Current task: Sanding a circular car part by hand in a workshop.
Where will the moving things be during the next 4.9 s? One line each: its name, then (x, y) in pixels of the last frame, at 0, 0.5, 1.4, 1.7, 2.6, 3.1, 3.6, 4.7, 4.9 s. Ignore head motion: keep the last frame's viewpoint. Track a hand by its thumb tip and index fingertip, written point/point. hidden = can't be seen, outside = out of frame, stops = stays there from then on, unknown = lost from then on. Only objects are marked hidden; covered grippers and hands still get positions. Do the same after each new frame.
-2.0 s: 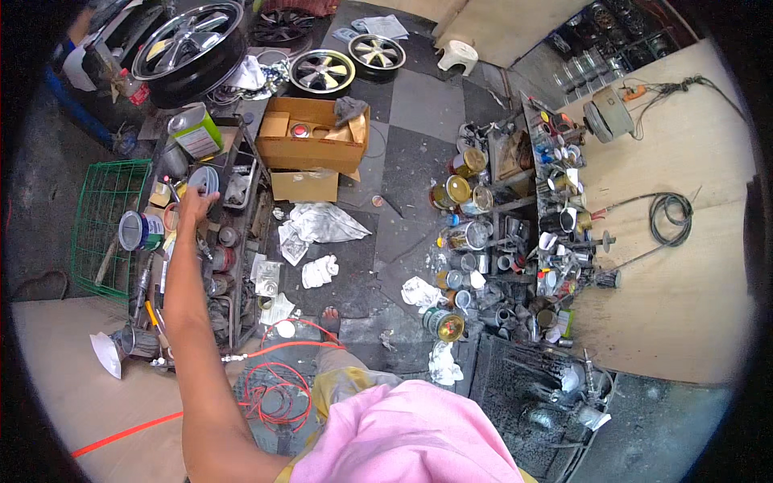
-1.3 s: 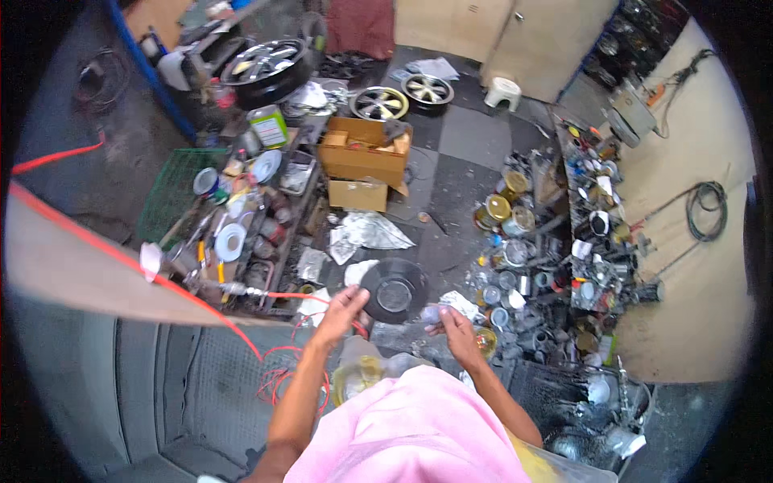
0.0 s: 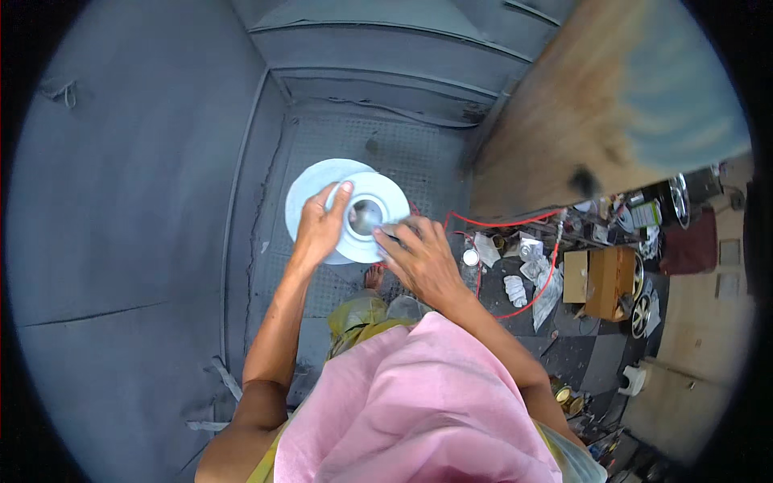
light grey ring-shaped wheel cap: (367, 217) (340, 203) (337, 195) (336, 195) (333, 198) (331, 202) (334, 204) (358, 207) (357, 209)
small folded purple-grey sandpaper: (384, 232) (366, 189) (324, 224) (339, 230) (315, 228) (365, 204) (349, 180) (366, 198) (376, 214)
left hand: (347, 183)/(357, 192) (330, 183)/(313, 194) (327, 173)/(304, 173) (329, 174)/(306, 172) (327, 174)/(307, 176) (325, 175)/(304, 175) (328, 173)/(317, 184) (373, 181)/(353, 181) (374, 181)/(357, 179)
right hand: (386, 259)/(379, 233) (375, 215)/(367, 191) (335, 244)/(323, 229) (348, 246)/(337, 233) (335, 252)/(319, 238) (372, 223)/(366, 207) (361, 201)/(354, 186) (366, 216)/(360, 198) (371, 236)/(368, 216)

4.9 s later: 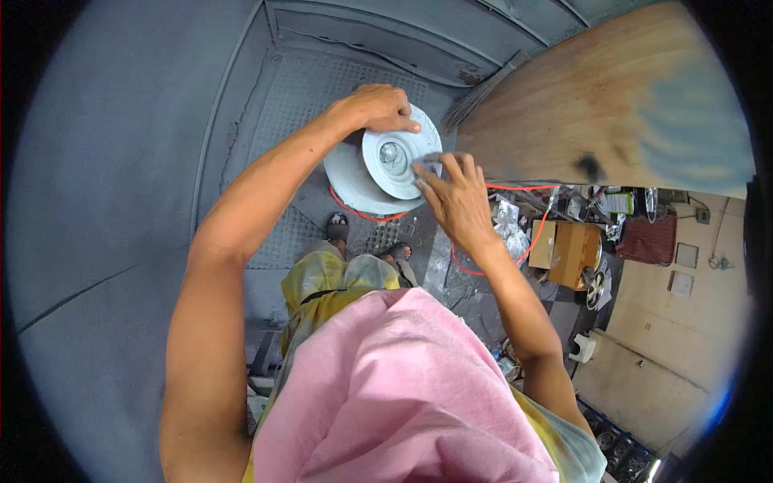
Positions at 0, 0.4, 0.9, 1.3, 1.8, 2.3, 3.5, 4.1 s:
small folded purple-grey sandpaper: (429, 164) (422, 191) (430, 146) (361, 222) (422, 176) (389, 195) (419, 180) (367, 180)
left hand: (419, 129)/(394, 123) (417, 129)/(398, 124) (417, 126)/(395, 125) (411, 128)/(389, 127) (380, 115)/(359, 104) (388, 126)/(375, 121) (349, 139)/(331, 134) (387, 131)/(376, 120)
right hand: (421, 187)/(419, 166) (413, 211)/(412, 189) (423, 168)/(426, 144) (365, 243)/(361, 219) (415, 200)/(414, 176) (381, 213)/(374, 189) (415, 204)/(411, 180) (367, 206)/(361, 180)

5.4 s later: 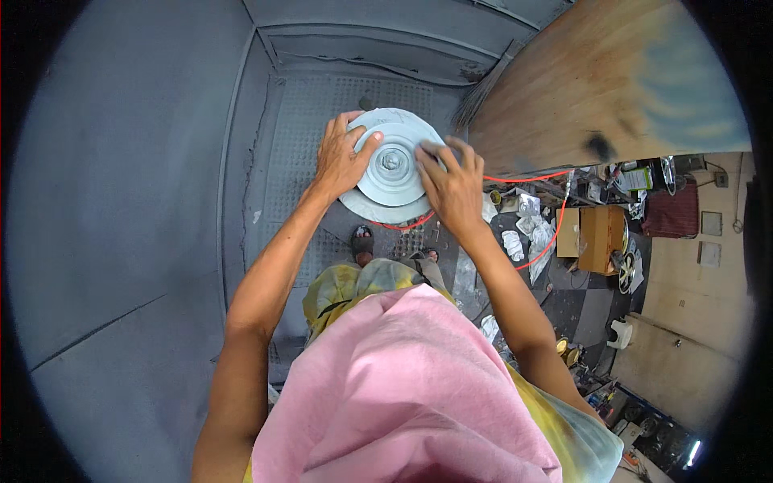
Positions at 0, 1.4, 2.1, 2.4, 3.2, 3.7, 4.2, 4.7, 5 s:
small folded purple-grey sandpaper: (429, 150) (421, 158) (405, 169) (391, 148) (425, 172) (381, 193) (387, 194) stops
left hand: (380, 139)/(368, 132) (361, 143)/(340, 149) (377, 139)/(367, 142) (366, 148)/(360, 152) (351, 174)/(342, 180) (379, 136)/(370, 140) (376, 139)/(365, 145) (370, 142)/(361, 157) (367, 145)/(361, 159)
right hand: (420, 177)/(418, 154) (424, 172)/(422, 150) (399, 184)/(405, 183) (380, 149)/(390, 152) (421, 172)/(430, 168) (391, 208)/(393, 196) (385, 202)/(386, 190) (376, 195)/(380, 190) (379, 188)/(385, 186)

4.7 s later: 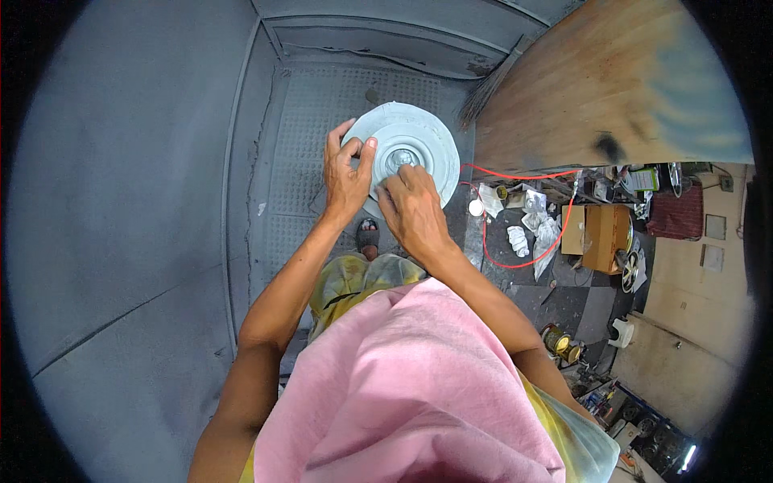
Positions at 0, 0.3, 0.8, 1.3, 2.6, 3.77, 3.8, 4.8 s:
small folded purple-grey sandpaper: (386, 187) (391, 190) (384, 179) (435, 185) hidden (412, 202) (421, 195) (395, 125)
left hand: (374, 142)/(365, 157) (371, 145)/(364, 159) (369, 147)/(364, 156) (369, 150)/(362, 157) (377, 148)/(371, 139) (378, 151)/(373, 143) (377, 152)/(372, 144) (360, 145)/(364, 138)
right hand: (380, 197)/(385, 192) (383, 189)/(389, 188) (378, 178)/(385, 178) (427, 189)/(432, 189) (370, 207)/(356, 181) (416, 212)/(411, 190) (416, 219)/(409, 197) (394, 145)/(392, 125)

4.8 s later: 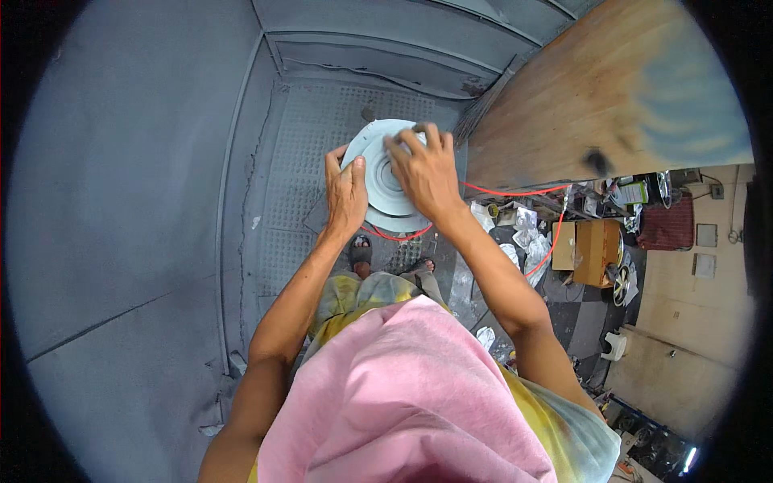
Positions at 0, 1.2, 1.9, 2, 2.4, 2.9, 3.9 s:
light grey ring-shaped wheel cap: (397, 175) (398, 179) (398, 180) (398, 181) (390, 177) (380, 176) (386, 202)
small folded purple-grey sandpaper: (395, 142) (425, 198) (417, 194) (409, 208) (417, 195) (399, 203) (377, 190)
left hand: (360, 161)/(364, 154) (390, 149)/(379, 160) (398, 147)/(386, 144) (398, 154)/(385, 160) (389, 168)/(372, 159) (377, 149)/(370, 169) (353, 158)/(378, 188)
right hand: (393, 162)/(391, 143) (417, 215)/(417, 194) (409, 208)/(410, 194) (395, 215)/(395, 207) (415, 214)/(414, 195) (391, 223)/(391, 199) (369, 217)/(365, 194)

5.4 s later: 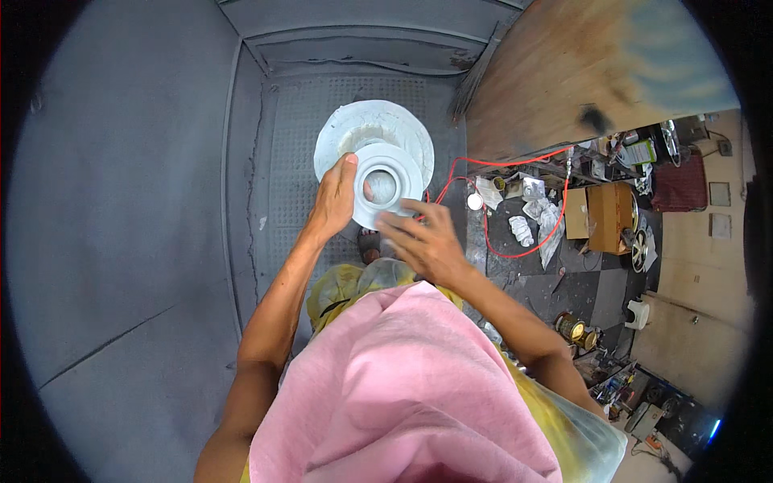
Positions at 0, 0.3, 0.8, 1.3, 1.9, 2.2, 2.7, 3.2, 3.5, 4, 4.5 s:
light grey ring-shaped wheel cap: (382, 186) (381, 188) (377, 190) (378, 188) (382, 186) (384, 186) (384, 187) (415, 179) (398, 183) (367, 173) (365, 177)
small folded purple-grey sandpaper: (385, 220) (418, 196) (367, 218) (388, 217) (386, 172) (381, 179) (387, 182) (430, 166) (455, 158) (413, 156) (390, 175)
left hand: (352, 155)/(368, 171) (348, 159)/(366, 176) (318, 155)/(359, 156) (334, 153)/(364, 183) (356, 156)/(369, 176) (358, 155)/(368, 175) (364, 152)/(371, 169) (405, 175)/(403, 171) (366, 166)/(378, 169) (345, 148)/(340, 137) (328, 147)/(348, 158)
right hand: (393, 243)/(381, 222) (415, 223)/(406, 200) (373, 240)/(365, 219) (391, 226)/(385, 210) (388, 184)/(388, 168) (383, 187)/(384, 172) (401, 211)/(387, 186) (397, 223)/(393, 210) (466, 158)/(452, 149) (409, 176)/(404, 156) (393, 187)/(389, 175)

